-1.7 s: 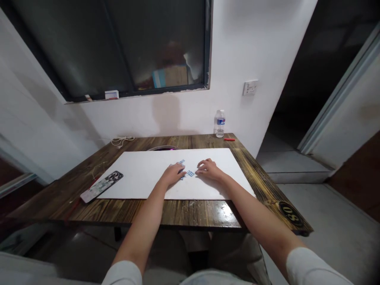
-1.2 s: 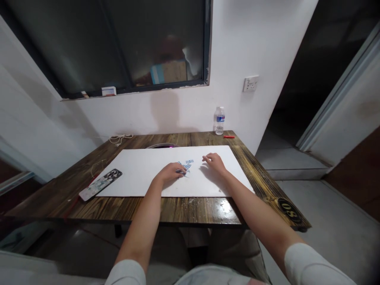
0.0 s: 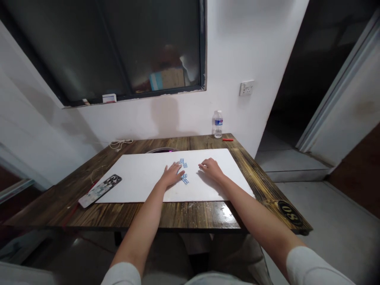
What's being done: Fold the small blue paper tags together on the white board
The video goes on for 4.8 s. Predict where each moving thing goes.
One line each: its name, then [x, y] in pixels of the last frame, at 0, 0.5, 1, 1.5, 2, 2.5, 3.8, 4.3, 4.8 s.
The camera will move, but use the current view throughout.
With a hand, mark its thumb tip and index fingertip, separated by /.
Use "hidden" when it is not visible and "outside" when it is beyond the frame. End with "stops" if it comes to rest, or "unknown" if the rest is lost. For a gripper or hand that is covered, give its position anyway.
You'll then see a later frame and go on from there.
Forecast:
left hand: [184, 171]/[183, 166] [188, 171]/[191, 171] [184, 169]/[185, 173] [183, 180]/[185, 175] [188, 178]/[188, 168] [189, 180]/[190, 176] [181, 172]/[182, 170] [183, 174]/[184, 173] [184, 173]/[184, 170]
right hand: [199, 165]/[200, 169] [199, 165]/[200, 169] [198, 167]/[199, 169] [193, 184]/[187, 182] [192, 182]/[187, 172] [200, 171]/[202, 165] [191, 186]/[184, 180] [188, 189]/[182, 181] [189, 181]/[188, 179]

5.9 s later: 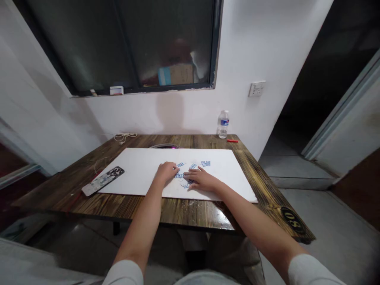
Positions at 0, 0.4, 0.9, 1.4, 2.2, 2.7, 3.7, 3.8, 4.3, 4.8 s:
small blue paper tag: hidden hidden hidden [178, 172] [171, 170] [171, 173] [170, 181] stops
left hand: [178, 169]/[177, 171] [183, 172]/[178, 161] [181, 169]/[179, 174] [179, 176]/[180, 173] [169, 171]/[171, 173] [172, 174]/[173, 174] [167, 172]/[169, 175] [167, 173]/[168, 173] [163, 172]/[160, 173] [158, 170]/[159, 171]
right hand: [188, 188]/[183, 178] [188, 182]/[186, 179] [191, 179]/[189, 178] [188, 182]/[186, 176] [190, 176]/[191, 177] stops

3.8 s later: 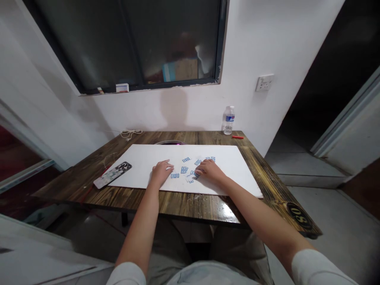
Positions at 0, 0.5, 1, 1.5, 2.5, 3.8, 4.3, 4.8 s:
left hand: [172, 168]/[173, 168] [168, 167]/[166, 168] [164, 165]/[164, 167] [165, 169]/[166, 165] [171, 169]/[170, 165] [177, 169]/[178, 165] [186, 179]/[189, 178] [185, 179]/[184, 182]
right hand: [196, 171]/[196, 172] [196, 171]/[196, 172] [196, 171]/[196, 172] [196, 171]/[196, 172] [196, 172]/[196, 173] [190, 184]/[186, 172] [195, 171]/[192, 171] [197, 170]/[193, 169]

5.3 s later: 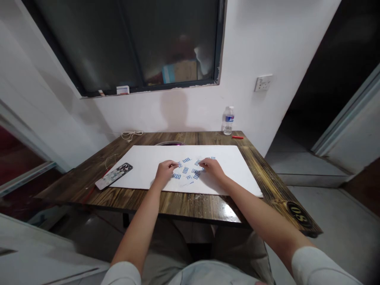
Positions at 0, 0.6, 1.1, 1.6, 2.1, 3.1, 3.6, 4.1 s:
left hand: [178, 164]/[179, 165] [179, 167]/[178, 168] [185, 186]/[188, 175] [181, 177]/[184, 172] [181, 180]/[186, 184] [182, 176]/[189, 179] [178, 174]/[184, 177] [175, 167]/[176, 167]
right hand: [200, 164]/[198, 165] [196, 173]/[196, 171] [201, 177]/[197, 168] [200, 174]/[204, 177] [195, 182]/[189, 180] [194, 181]/[197, 182] [195, 178]/[200, 181] [206, 155]/[208, 158]

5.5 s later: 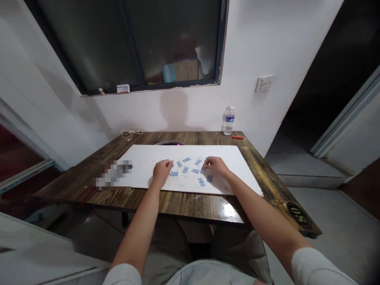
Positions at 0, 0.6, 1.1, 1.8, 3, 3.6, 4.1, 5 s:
small blue paper tag: [201, 181] [201, 181] [201, 181] [200, 180] [192, 174] [190, 172] [190, 171] [184, 163]
small blue paper tag: [204, 167] [189, 176] [180, 162] [175, 159] [185, 167] [188, 171] [189, 171] [184, 163]
left hand: [173, 161]/[173, 167] [191, 180]/[190, 179] [182, 164]/[181, 167] [177, 161]/[176, 164] [185, 168]/[183, 172] [189, 177]/[189, 180] [189, 175]/[188, 174] [183, 166]/[181, 165]
right hand: [203, 167]/[205, 166] [188, 175]/[191, 176] [197, 180]/[197, 175] [202, 188]/[199, 179] [192, 172]/[196, 170] [190, 172]/[190, 170] [189, 172]/[193, 173] [210, 184]/[211, 177]

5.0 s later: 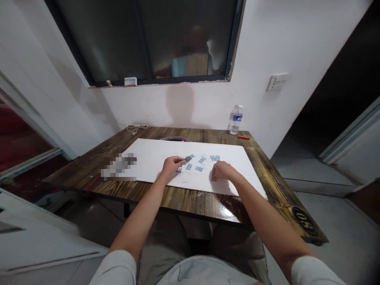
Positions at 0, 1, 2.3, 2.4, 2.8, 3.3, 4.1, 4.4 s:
small blue paper tag: [188, 159] [193, 167] [188, 159] [188, 159] [187, 159] [190, 162] [193, 166] [193, 167]
small blue paper tag: [213, 176] [195, 167] [188, 159] [188, 159] [188, 159] [191, 162] [194, 166] [194, 167]
small blue paper tag: [188, 159] [193, 167] [188, 159] [188, 159] [187, 159] [190, 162] [192, 166] [192, 167]
small blue paper tag: hidden hidden hidden hidden [192, 173] [196, 164] stops
left hand: [187, 162]/[184, 161] [192, 169]/[190, 168] [187, 160]/[185, 160] [187, 159]/[184, 161] [187, 160]/[185, 161] [189, 163]/[187, 163] [192, 168]/[190, 168] [193, 170]/[190, 169]
right hand: [213, 181]/[214, 175] [198, 168]/[199, 170] [187, 189]/[186, 188] [186, 188]/[187, 188] [190, 172]/[191, 174] [196, 163]/[199, 165] [194, 166]/[201, 169] [193, 170]/[199, 165]

